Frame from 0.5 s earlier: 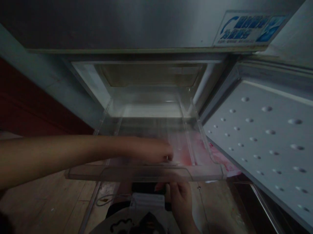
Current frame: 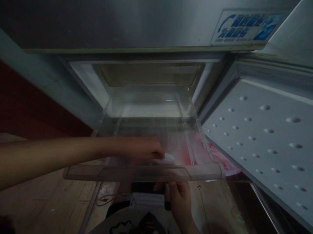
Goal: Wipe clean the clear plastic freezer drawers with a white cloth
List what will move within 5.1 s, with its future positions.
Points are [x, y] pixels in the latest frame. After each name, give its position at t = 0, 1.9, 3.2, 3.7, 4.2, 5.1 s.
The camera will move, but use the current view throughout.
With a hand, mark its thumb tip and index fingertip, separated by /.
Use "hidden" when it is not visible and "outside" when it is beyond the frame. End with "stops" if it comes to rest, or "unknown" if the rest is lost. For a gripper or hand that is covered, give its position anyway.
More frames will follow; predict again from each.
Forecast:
white cloth: [165, 159] hidden [126, 162] [76, 146] [15, 128] [58, 135]
clear plastic freezer drawer: [149, 135] [150, 136] [151, 136] [147, 134] [144, 126] [145, 115]
right hand: [166, 177]/[156, 188] [166, 176]/[156, 188] [167, 177]/[156, 188] [168, 167]/[160, 180] [168, 154]/[159, 165] [162, 131]/[157, 133]

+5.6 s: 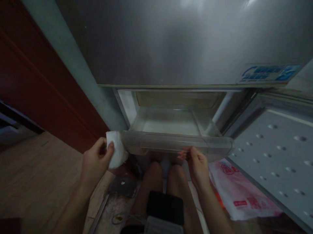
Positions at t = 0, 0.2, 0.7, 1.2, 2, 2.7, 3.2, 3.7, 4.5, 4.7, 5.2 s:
white cloth: [116, 149] [123, 151] [127, 141] [140, 139] [142, 138] [195, 139] [122, 136] [177, 137] [211, 138] [213, 138] [214, 137]
left hand: [114, 143]/[110, 149] [122, 143]/[119, 150] [137, 140]/[136, 146] [152, 139]/[152, 146] [156, 137]/[156, 144] [209, 146]/[210, 149] [132, 135]/[130, 140] [194, 142]/[194, 147] [230, 148]/[229, 150] [233, 152]/[232, 154] [233, 150]/[232, 152]
right hand: [191, 148]/[183, 150] [192, 148]/[183, 151] [198, 155]/[190, 153] [203, 158]/[196, 155] [238, 171]/[237, 164] [231, 172]/[228, 160] stops

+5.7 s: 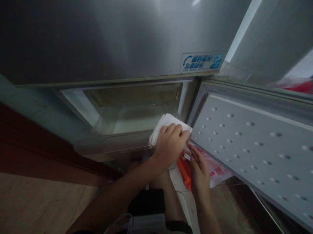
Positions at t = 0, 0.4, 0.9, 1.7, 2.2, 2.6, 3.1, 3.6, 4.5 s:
white cloth: [168, 127] [103, 141] [99, 145] [181, 131] [118, 141] [98, 145] [72, 150] [75, 150] [98, 153]
left hand: [183, 135]/[183, 137] [118, 141]/[117, 149] [121, 143]/[121, 150] [195, 140]/[193, 142] [126, 143]/[124, 151] unknown
right hand: [191, 155]/[190, 146] [190, 155]/[190, 147] [190, 155]/[190, 147] [191, 156]/[192, 147] [186, 153]/[188, 143] [186, 151]/[188, 141] [182, 152]/[188, 140] [181, 153]/[188, 140] [166, 153]/[164, 148]

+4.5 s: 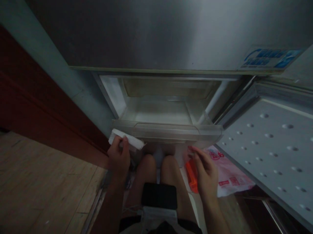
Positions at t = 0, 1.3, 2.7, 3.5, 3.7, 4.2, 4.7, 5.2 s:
white cloth: [127, 142] [131, 154] [123, 136] [131, 140] [131, 147] [123, 137] [129, 129] [106, 123]
left hand: [125, 137]/[124, 148] [128, 149]/[128, 157] [132, 137]/[131, 145] [130, 138]/[130, 147] [126, 143]/[127, 150] [119, 131]/[120, 140] [137, 126]/[133, 134] [98, 116]/[95, 125]
right hand: [195, 154]/[191, 148] [192, 139]/[185, 139] [194, 139]/[206, 122] [195, 139]/[205, 122] [195, 139]/[205, 123] [195, 139]/[205, 122] [196, 140]/[205, 123] [208, 145]/[219, 129]

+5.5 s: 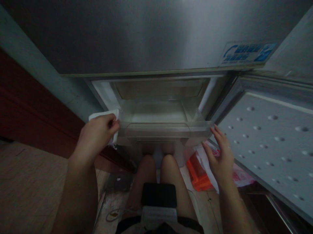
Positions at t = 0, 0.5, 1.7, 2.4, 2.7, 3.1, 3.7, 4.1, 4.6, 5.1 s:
white cloth: [106, 122] [163, 122] [198, 163] [188, 164] [190, 162] [196, 162] [192, 149] [199, 140] [193, 146] [197, 147]
left hand: [118, 125]/[112, 129] [179, 126]/[179, 129] [201, 158]/[197, 162] [184, 139]/[191, 138] [141, 112]/[142, 109] [146, 119]/[145, 119] [147, 123]/[147, 123] stops
right hand: [202, 143]/[211, 128] [209, 148]/[217, 133] [207, 160]/[200, 154] [197, 163]/[193, 168] [200, 168]/[198, 165] [200, 162]/[197, 160] [197, 145]/[192, 148] [204, 137]/[198, 141] [197, 147]/[192, 151] [201, 146]/[196, 149]

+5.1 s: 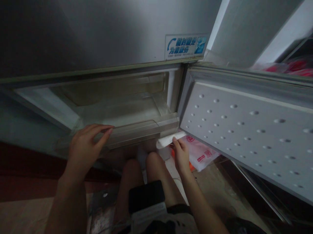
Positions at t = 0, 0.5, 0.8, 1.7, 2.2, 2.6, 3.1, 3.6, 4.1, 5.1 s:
white cloth: [170, 140] [166, 140] [172, 139] [172, 136] [177, 129] [176, 127] [168, 127] [166, 131] [164, 139] [144, 132]
right hand: [173, 137]/[170, 141] [168, 138]/[167, 145] [173, 137]/[170, 142] [174, 134]/[171, 139] [180, 125]/[175, 132] [174, 121]/[173, 132] [162, 126]/[161, 136] [158, 131]/[157, 140] [161, 137]/[159, 145] [145, 131]/[140, 133]

